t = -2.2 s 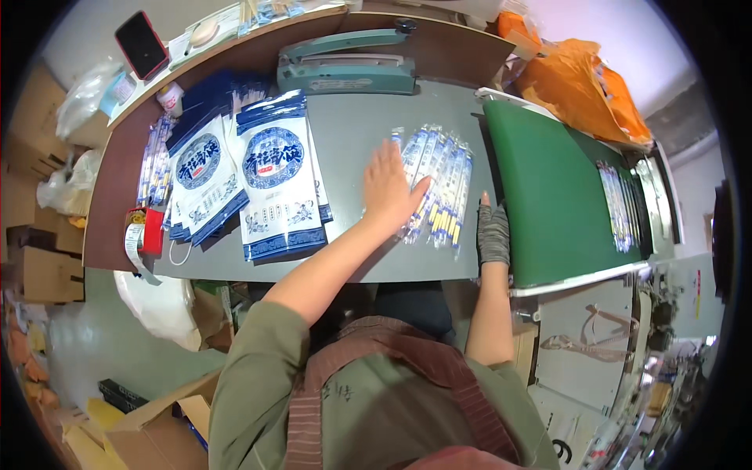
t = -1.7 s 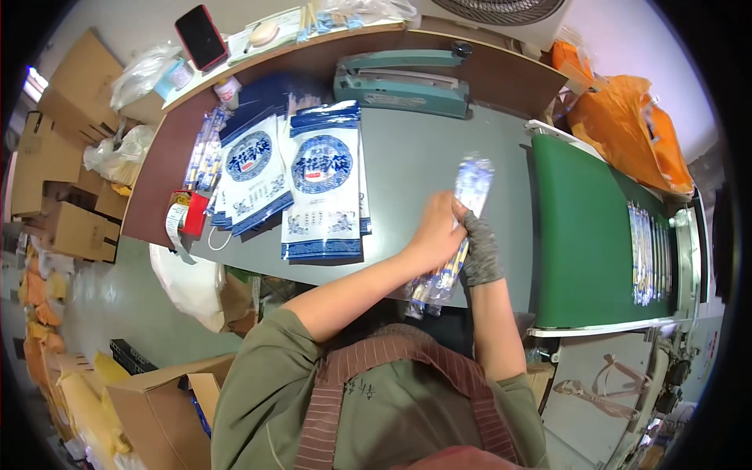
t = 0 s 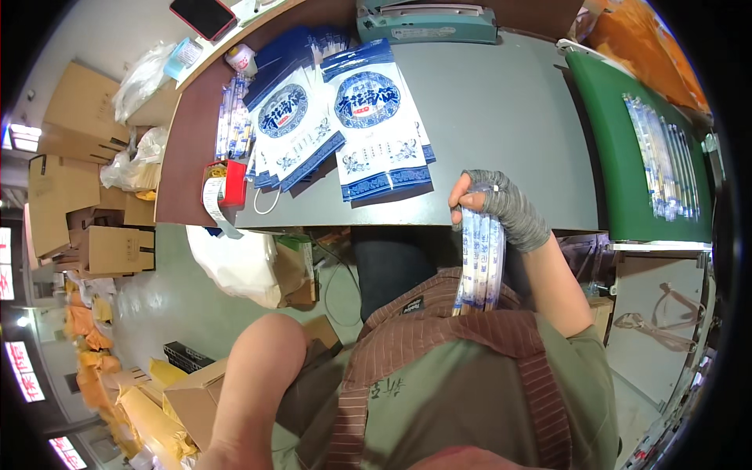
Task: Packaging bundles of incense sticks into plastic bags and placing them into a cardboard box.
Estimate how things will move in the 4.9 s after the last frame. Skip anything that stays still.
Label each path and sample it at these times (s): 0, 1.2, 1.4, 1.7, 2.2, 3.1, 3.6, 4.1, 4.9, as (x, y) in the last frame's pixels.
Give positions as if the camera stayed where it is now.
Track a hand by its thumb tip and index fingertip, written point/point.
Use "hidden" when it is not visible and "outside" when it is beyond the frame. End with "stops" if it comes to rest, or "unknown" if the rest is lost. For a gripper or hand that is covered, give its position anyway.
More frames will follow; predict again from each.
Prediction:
bundle of wrapped sticks: (481, 253) (481, 242) (486, 239) (492, 233) (506, 241) (541, 269) (498, 248) (490, 278) hidden
blue and white plastic bag: (290, 123) (290, 123) (285, 122) (288, 122) (270, 124) (454, 132) (452, 127) (465, 169) (482, 69)
right hand: (465, 202)/(454, 201) (473, 189)/(467, 192) (479, 185)/(472, 189) (489, 178)/(482, 182) (508, 184)/(499, 187) (558, 215)/(544, 214) (487, 193)/(484, 194) (503, 248)/(511, 237) (559, 27)/(551, 20)

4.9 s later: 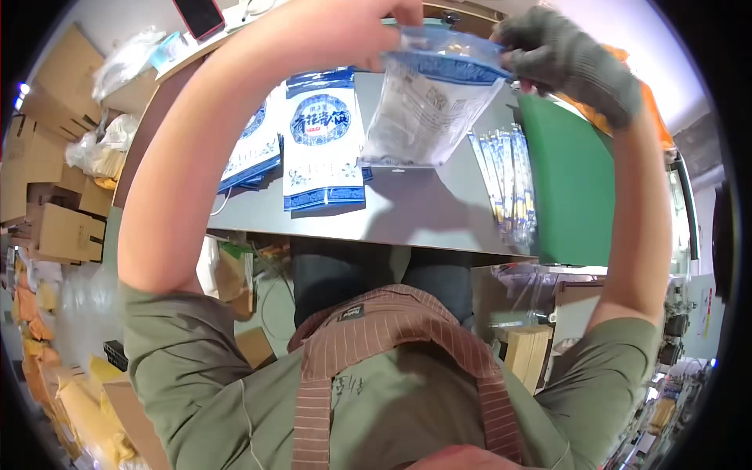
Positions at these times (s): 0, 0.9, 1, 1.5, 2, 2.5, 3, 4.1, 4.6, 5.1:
bundle of wrapped sticks: (509, 186) (500, 178) (504, 178) (476, 195) (508, 173) (418, 263) (411, 263) (449, 286) (447, 276) (428, 283)
blue and white plastic bag: (428, 103) (392, 145) stops
blue and white plastic bag: (250, 141) (250, 141) (250, 141) (250, 141) (250, 141) (250, 141) (238, 133) (368, 150) (433, 168) (429, 176)
left hand: (394, 39)/(411, 31) (487, 164)/(465, 150) (499, 154)/(475, 143) (496, 139)/(469, 135) (504, 210)/(496, 138) (308, 213)/(309, 192) (250, 178)/(251, 169) (407, 205)/(414, 194) (433, 230)/(440, 223) (432, 245)/(447, 236)
right hand: (496, 68)/(493, 62) (503, 169)/(528, 167) (506, 172)/(530, 171) (487, 148)/(481, 152) (490, 164)/(523, 118) (407, 207)/(406, 210) (402, 200)/(401, 203) (465, 231)/(457, 231) (455, 226)/(443, 225) (429, 252)/(426, 245)

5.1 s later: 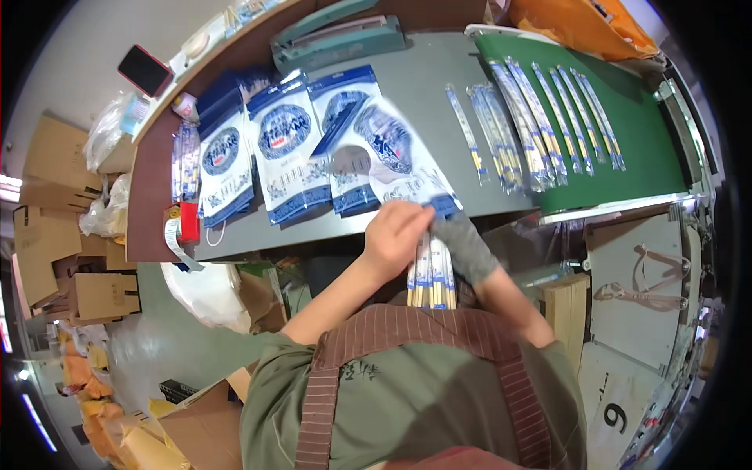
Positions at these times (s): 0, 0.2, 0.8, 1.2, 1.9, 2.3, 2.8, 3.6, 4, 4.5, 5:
bundle of wrapped sticks: (431, 261) (431, 292) hidden hidden hidden hidden hidden hidden hidden hidden hidden
bundle of wrapped sticks: (529, 127) (529, 127) (529, 127) (529, 127) (529, 127) (529, 127) (529, 127) (529, 127) (529, 127) (529, 127) (475, 124)
blue and white plastic bag: (394, 153) (413, 187) (373, 125) (346, 94) (362, 123) (351, 127) (392, 201) (256, 452) (267, 439) hidden hidden
left hand: (420, 223)/(430, 211) (414, 271)/(425, 260) (288, 57)/(293, 53) (332, 185)/(343, 161) (352, 191)/(357, 174) (338, 199)/(341, 180) (382, 276)/(398, 259) (255, 463)/(254, 448) (266, 459)/(268, 455) (342, 279)/(315, 235) (471, 134)/(445, 96)
right hand: (423, 230)/(421, 222) (444, 287)/(450, 269) (417, 26)/(391, 24) (414, 161)/(396, 137) (422, 181)/(419, 171) (422, 177)/(423, 163) (433, 166)/(391, 180) (243, 444)/(236, 426) (258, 337)/(244, 321) (529, 206)/(550, 196) (447, 195)/(463, 148)

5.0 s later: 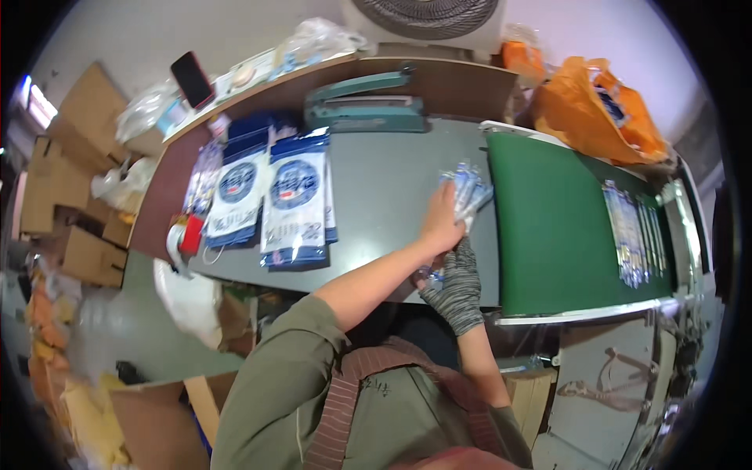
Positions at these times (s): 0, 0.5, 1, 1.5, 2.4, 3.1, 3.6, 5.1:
bundle of wrapped sticks: (456, 217) (381, 233) (353, 198) (339, 297) (337, 312) (367, 318) (368, 351) hidden
blue and white plastic bag: (236, 194) (236, 194) (236, 194) (236, 194) (239, 193) (335, 220) (366, 258) (278, 201)
stack of filled blue and white bags: (295, 200) (295, 200) (295, 200) (295, 200) (295, 200) (295, 200) (295, 200) (298, 249)
left hand: (456, 223)/(440, 183) (393, 187)/(381, 193) (392, 238)/(359, 163) (318, 286)/(321, 275) (233, 214)/(225, 214) (363, 265)/(367, 263) (349, 352)/(353, 327) (274, 252)/(275, 237)
right hand: (419, 277)/(443, 237) (387, 200)/(399, 189) (349, 217)/(378, 153) (352, 254)/(354, 256) (352, 263)/(353, 266) (360, 279)/(360, 272) (384, 360)/(387, 338) (321, 255)/(318, 238)

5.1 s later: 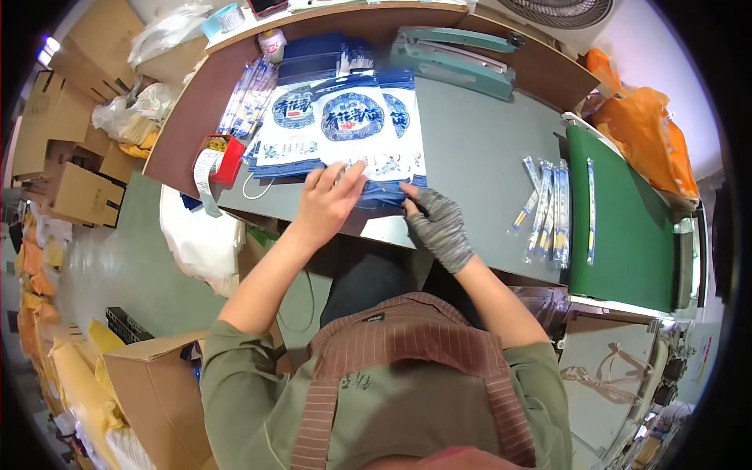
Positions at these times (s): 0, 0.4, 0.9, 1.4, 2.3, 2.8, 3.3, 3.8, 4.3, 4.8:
bundle of wrapped sticks: (546, 211) (546, 211) (546, 211) (546, 211) (503, 196) (507, 156) (486, 166) (505, 181) (470, 219) (424, 256)
blue and white plastic bag: (358, 135) (369, 258) (222, 435) hidden hidden hidden hidden hidden hidden hidden
left hand: (352, 193)/(359, 176) (407, 355)/(404, 344) (214, 434)/(219, 408) (154, 362)/(137, 350) (508, 186)/(491, 155) (507, 180)/(486, 125) (487, 188)/(453, 120) (490, 228)/(492, 185) (468, 281)/(476, 259) (278, 183)/(277, 171)
right hand: (408, 205)/(406, 185) (414, 191)/(370, 210) (201, 399)/(207, 389) (423, 240)/(437, 212) (529, 193)/(530, 183) (505, 145)/(494, 130) (480, 157)/(486, 131) (475, 188)/(508, 136) (466, 196)/(500, 141) (425, 207)/(420, 205)

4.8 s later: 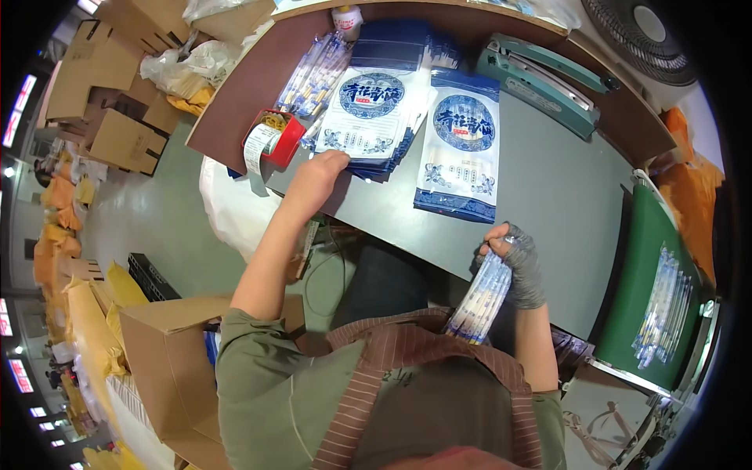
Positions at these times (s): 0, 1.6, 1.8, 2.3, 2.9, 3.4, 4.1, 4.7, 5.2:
bundle of wrapped sticks: (483, 294) (502, 324) (508, 337) (517, 314) (533, 314) (530, 310) (689, 365) hidden hidden
blue and white plastic bag: (365, 112) (459, 187) (492, 199) (533, 202) (536, 202) (535, 199) (607, 204) (482, 124) (483, 136)
left hand: (342, 171)/(344, 158) (476, 236)/(472, 232) (485, 236)/(492, 231) (505, 269)/(520, 268) (485, 250)/(503, 240) (487, 229)/(499, 214) (617, 181)/(624, 161) (436, 175)/(469, 166) (453, 120)/(478, 109)
right hand: (495, 242)/(490, 236) (479, 246)/(480, 236) (478, 258)/(487, 233) (504, 266)/(526, 261) (518, 263)/(536, 246) (520, 258)/(538, 236) (673, 288)/(680, 247) (507, 199)/(504, 173) (526, 221)/(486, 215)

